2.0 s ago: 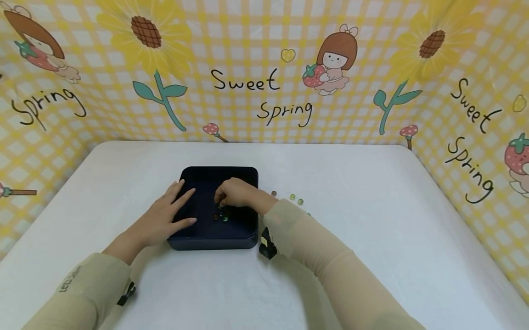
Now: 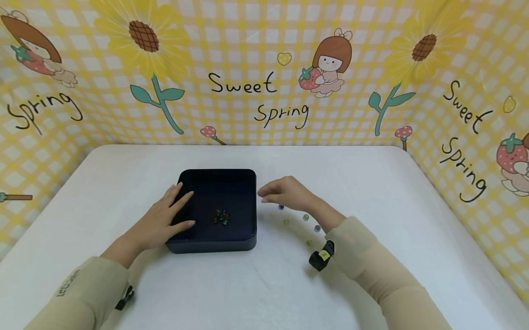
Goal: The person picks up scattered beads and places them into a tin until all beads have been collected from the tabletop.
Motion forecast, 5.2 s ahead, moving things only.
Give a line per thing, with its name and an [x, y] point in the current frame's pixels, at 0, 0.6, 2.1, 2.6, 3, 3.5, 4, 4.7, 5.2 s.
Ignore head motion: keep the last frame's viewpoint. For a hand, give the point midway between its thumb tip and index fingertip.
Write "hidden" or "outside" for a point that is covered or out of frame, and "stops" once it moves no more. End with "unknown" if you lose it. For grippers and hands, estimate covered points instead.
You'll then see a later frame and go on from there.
blue glass bead: [317, 227] [317, 227] [317, 227] [317, 227] [316, 228] [307, 220] [279, 209] [238, 205] [226, 204]
right hand: [251, 196] [270, 200] [307, 222] [306, 226] [306, 226] [296, 218] [270, 208] [231, 203] [219, 202]

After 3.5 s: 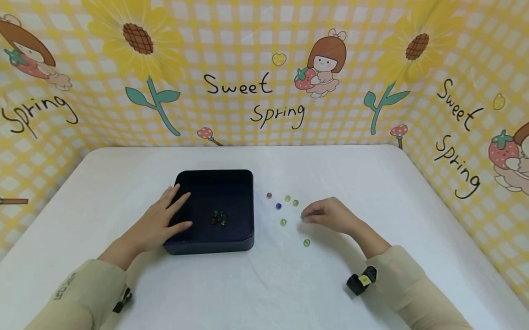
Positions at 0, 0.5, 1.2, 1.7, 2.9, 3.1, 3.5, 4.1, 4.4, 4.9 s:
blue glass bead: [303, 219] [275, 209] [235, 205] [223, 205] [223, 210] [223, 210] hidden hidden hidden hidden
right hand: [293, 218] [267, 208] [228, 204] [215, 203] [215, 208] [214, 207] [219, 200] [242, 193] [254, 195] [272, 199]

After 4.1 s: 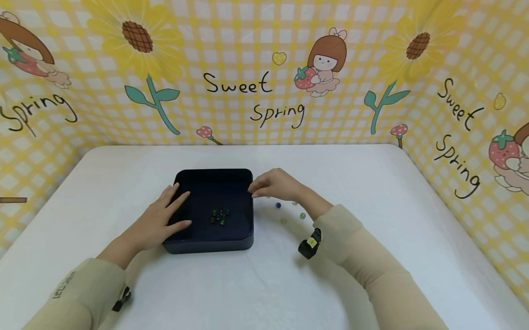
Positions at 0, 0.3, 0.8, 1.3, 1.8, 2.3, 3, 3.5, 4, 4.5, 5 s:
green glass bead: [303, 215] [303, 215] [303, 215] [303, 215] [303, 215] [301, 215] [295, 209] [275, 206] [252, 201] [235, 199] [221, 201]
right hand: [243, 193] [254, 195] [273, 199] [287, 204] [294, 213] [292, 215] [286, 210] [267, 206] [245, 201] [227, 198] [214, 200]

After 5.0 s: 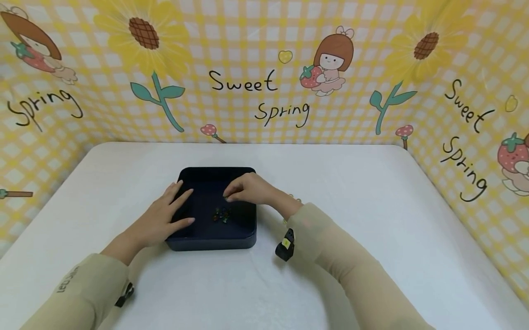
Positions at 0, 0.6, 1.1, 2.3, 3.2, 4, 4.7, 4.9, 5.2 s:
right hand: [218, 198] [213, 201] [213, 203] [223, 198] [251, 189] [283, 195] [289, 199] stops

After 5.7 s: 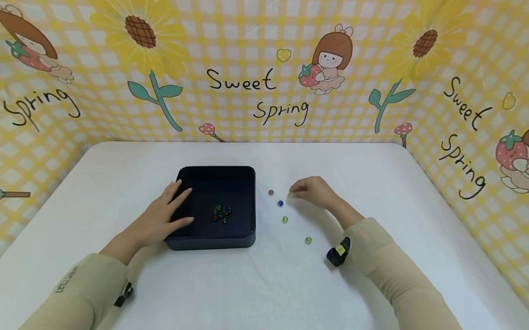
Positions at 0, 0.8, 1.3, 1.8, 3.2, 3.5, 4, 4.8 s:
yellow-green glass bead: [289, 193] [249, 191] [235, 196] [227, 202] [232, 214] stops
right hand: [281, 193] [242, 191] [227, 195] [219, 202] [219, 198] [229, 192] [249, 187] [274, 189]

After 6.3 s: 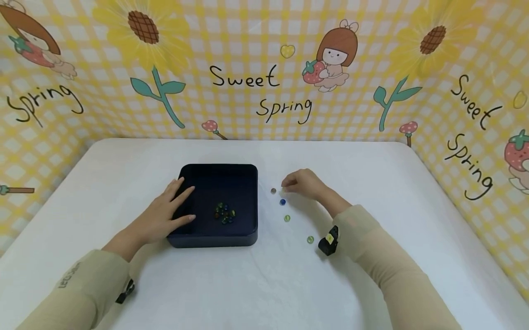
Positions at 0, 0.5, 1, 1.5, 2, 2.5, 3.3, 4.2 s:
yellow glass bead: [283, 188] [257, 182] [241, 189] [229, 196] [228, 201] [230, 202] [232, 207] [232, 207]
right hand: [274, 187] [249, 181] [233, 187] [221, 194] [219, 199] [219, 198] [239, 191] [277, 203]

